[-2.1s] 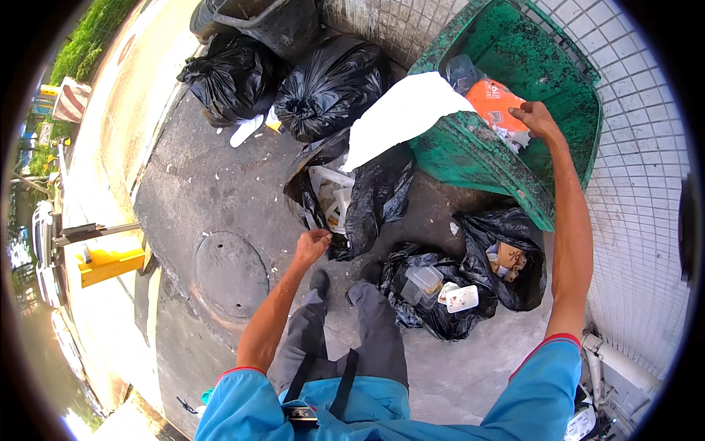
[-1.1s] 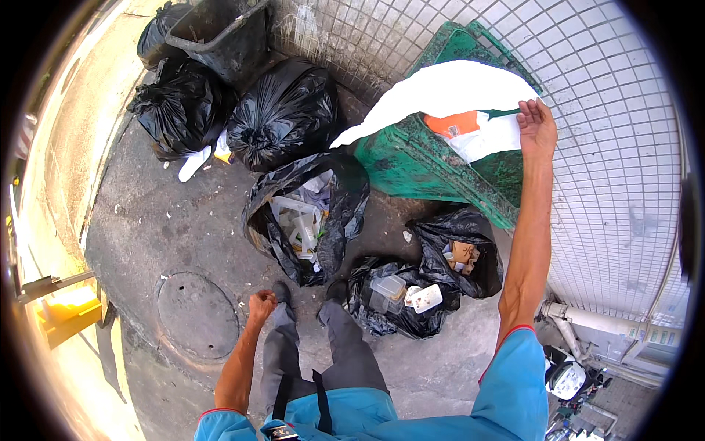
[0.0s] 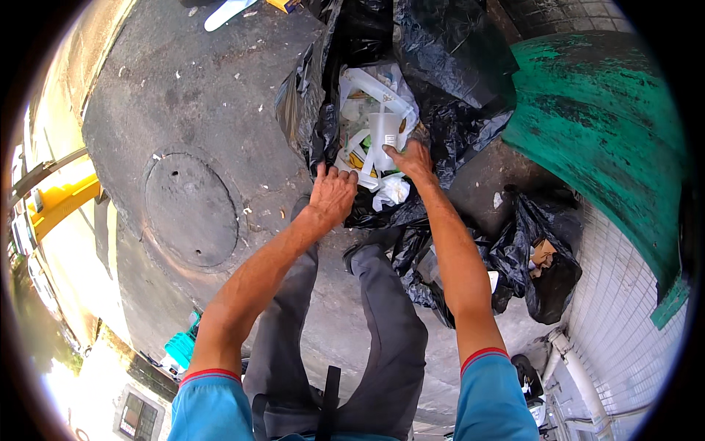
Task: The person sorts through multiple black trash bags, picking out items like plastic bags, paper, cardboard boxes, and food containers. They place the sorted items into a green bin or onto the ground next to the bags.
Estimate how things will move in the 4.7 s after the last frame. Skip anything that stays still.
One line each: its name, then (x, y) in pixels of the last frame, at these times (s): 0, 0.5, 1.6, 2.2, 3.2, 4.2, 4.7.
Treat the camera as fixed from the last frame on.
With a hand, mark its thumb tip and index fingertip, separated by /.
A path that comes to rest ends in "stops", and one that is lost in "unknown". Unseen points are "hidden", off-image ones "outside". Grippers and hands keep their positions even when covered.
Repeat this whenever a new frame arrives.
large open black trash bag: (391, 116) (373, 128) (389, 133) (389, 133) (389, 133) (405, 153) (413, 155)
translucent plastic cup: (384, 138) (390, 151) (450, 292) (468, 277) stops
bright green packaging: (367, 143) (367, 143) (367, 143) (367, 143) (382, 156) (381, 198) (381, 198)
printed bag with white handles: (355, 163) (355, 163) (365, 160) (346, 158) (337, 173) (350, 181) (350, 181)
left hand: (348, 195)/(351, 175) (308, 179)/(298, 152) (383, 204)/(385, 187) (339, 185)/(352, 164) (318, 188)/(325, 182) (396, 157)/(394, 140) (476, 92)/(468, 48)
right hand: (381, 145)/(402, 144) (381, 159)/(402, 144) (450, 285)/(450, 289) (368, 187)/(375, 174) (389, 180)/(396, 173) (456, 130)/(473, 119) (417, 116)/(439, 101)

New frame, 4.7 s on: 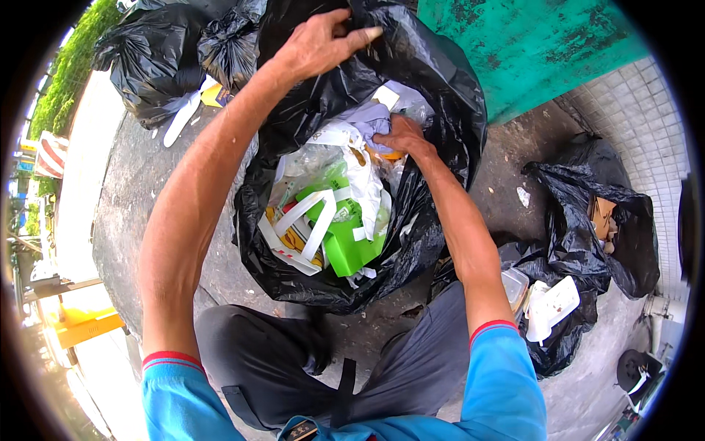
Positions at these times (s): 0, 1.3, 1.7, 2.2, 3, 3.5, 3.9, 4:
large open black trash bag: (358, 160) (349, 179) (350, 170) (334, 159) (324, 169) (309, 168) stops
white disposable slipper: hidden hidden hidden (277, 133) (277, 133) (298, 166) (402, 196) (409, 195)
crumpled lavender sheet: (366, 121) (325, 184) stops
left hand: (369, 32)/(339, 10) (333, 156)/(330, 109) (294, 82)/(293, 76) (242, 54)/(236, 57) (230, 55)/(225, 55) (216, 61)/(207, 65) (198, 73)/(188, 80) (202, 74)/(192, 78)
right hand: (371, 138)/(389, 114) (380, 168)/(381, 158) (368, 86)/(380, 66) (329, 128)/(338, 99) (319, 122)/(332, 110) (293, 135)/(304, 115) (375, 167)/(379, 142) (381, 170)/(383, 142)

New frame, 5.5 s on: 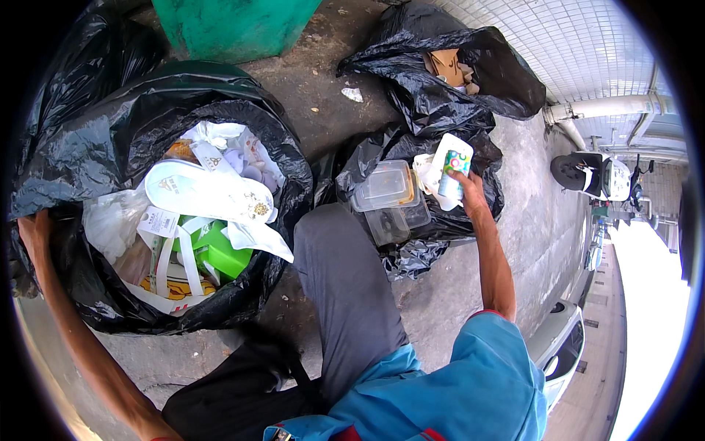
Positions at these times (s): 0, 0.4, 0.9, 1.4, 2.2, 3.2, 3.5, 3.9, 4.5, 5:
large open black trash bag: (176, 204) (169, 198) (178, 210) (158, 225) (154, 229) (168, 217) (169, 202) stops
green printed drink can: (453, 176) (479, 125) (457, 86) stops
white disposable slipper: (209, 193) (209, 193) (209, 193) (209, 193) (232, 204) (238, 213) stops
clear plastic bag: (113, 224) (113, 224) (113, 224) (121, 256) (124, 222) (137, 205) (138, 135) (147, 151) (152, 159) (118, 174)
left hand: (40, 202)/(33, 196) (54, 204)/(47, 191) (97, 222)/(62, 204) (46, 244)/(35, 235) (49, 255)/(42, 247) (56, 246)/(48, 225) (59, 218)/(49, 200) (117, 174)/(103, 161) (147, 201)/(149, 193) (52, 189)/(70, 183)
right hand: (451, 169)/(449, 165) (487, 107)/(469, 116) (302, 143)/(292, 138) (102, 250)/(76, 225) (179, 188)/(169, 165) (165, 139)/(160, 125) (178, 81)/(176, 62) (186, 114)/(180, 94) (212, 101)/(200, 97) (155, 83)/(153, 86)

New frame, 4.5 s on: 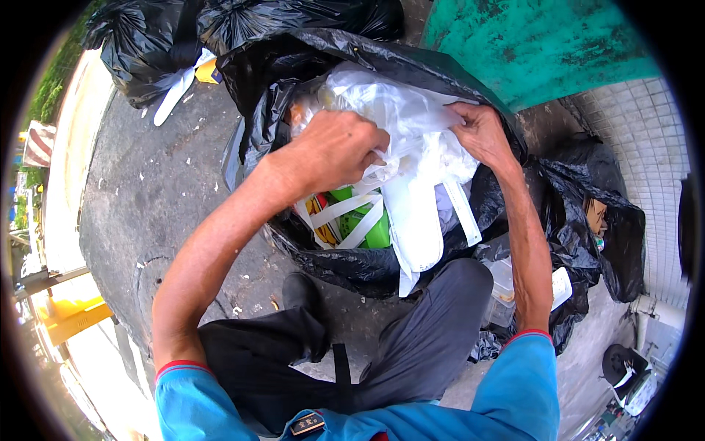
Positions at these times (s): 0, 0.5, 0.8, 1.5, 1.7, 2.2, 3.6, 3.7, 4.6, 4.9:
clear plastic bag: (386, 119) (364, 104) (333, 91) (358, 106) (371, 106) (357, 111) (324, 101) (327, 99) (319, 96) (337, 93)
clear plastic food container: hidden (336, 130) (336, 130) (336, 130) (336, 130) (336, 130) (375, 117) (377, 118) (396, 116) (401, 97)
left hand: (364, 146)/(369, 141) (302, 49)/(319, 66) (255, 17)/(275, 13) (346, 84)/(332, 85) (342, 105)/(328, 75) (283, 66)/(284, 64) (287, 84)/(278, 62) (308, 76)/(300, 35) (376, 134)/(388, 83) (376, 117)/(389, 51)
right hand: (454, 121)/(444, 107) (436, 70)/(428, 70) (391, 55)/(405, 38) (430, 62)/(419, 62) (436, 62)/(423, 66) (409, 70)/(416, 79) (401, 124)/(409, 122) (406, 124)/(413, 125) (411, 119)/(415, 122) (428, 93)/(431, 96)

